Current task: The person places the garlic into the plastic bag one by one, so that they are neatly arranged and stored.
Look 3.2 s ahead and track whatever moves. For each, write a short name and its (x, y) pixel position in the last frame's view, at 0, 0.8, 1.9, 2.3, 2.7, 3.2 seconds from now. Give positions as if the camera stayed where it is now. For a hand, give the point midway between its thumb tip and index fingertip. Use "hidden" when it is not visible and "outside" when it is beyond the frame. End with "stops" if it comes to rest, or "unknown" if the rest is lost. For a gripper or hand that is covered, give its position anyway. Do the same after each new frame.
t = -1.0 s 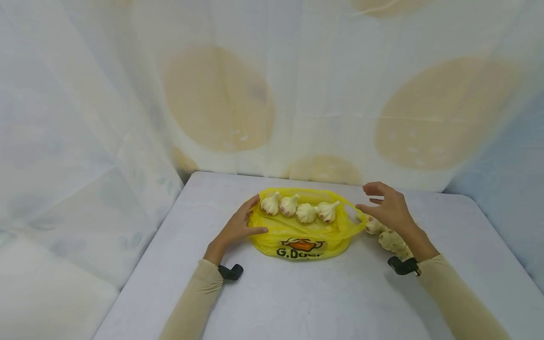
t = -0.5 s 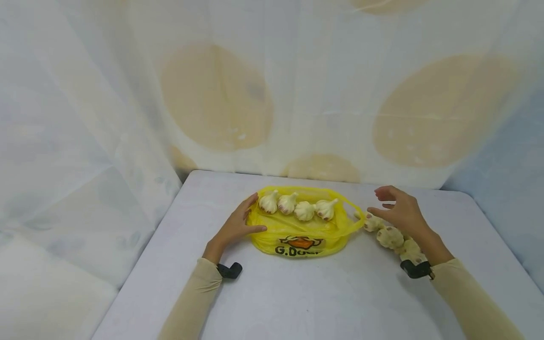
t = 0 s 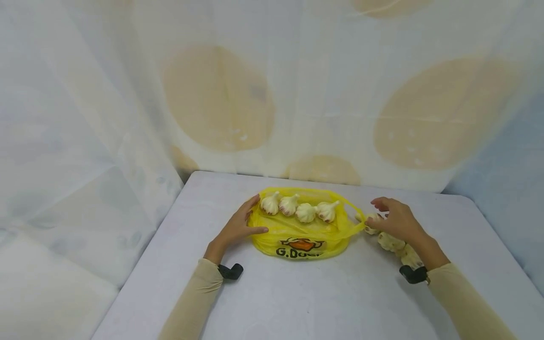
white garlic bulb: (373, 224) (373, 221) (374, 216) (375, 211) (375, 206) hidden

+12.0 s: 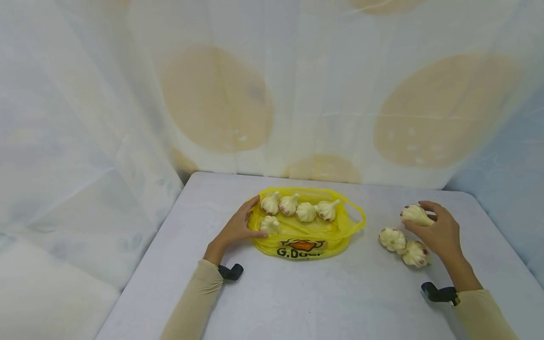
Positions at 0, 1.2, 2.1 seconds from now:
white garlic bulb: (415, 215) (394, 204) hidden
right hand: (413, 213) (394, 204) unknown

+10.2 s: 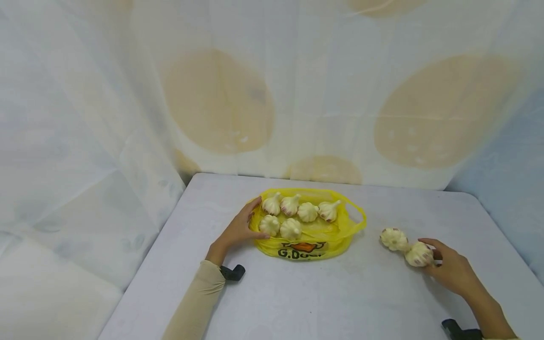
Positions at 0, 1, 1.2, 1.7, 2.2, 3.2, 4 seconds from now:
white garlic bulb: (419, 254) (406, 251) (406, 251) (397, 242) (398, 241) (402, 229) hidden
right hand: (423, 254) (422, 253) (420, 248) (399, 241) (399, 241) (401, 228) unknown

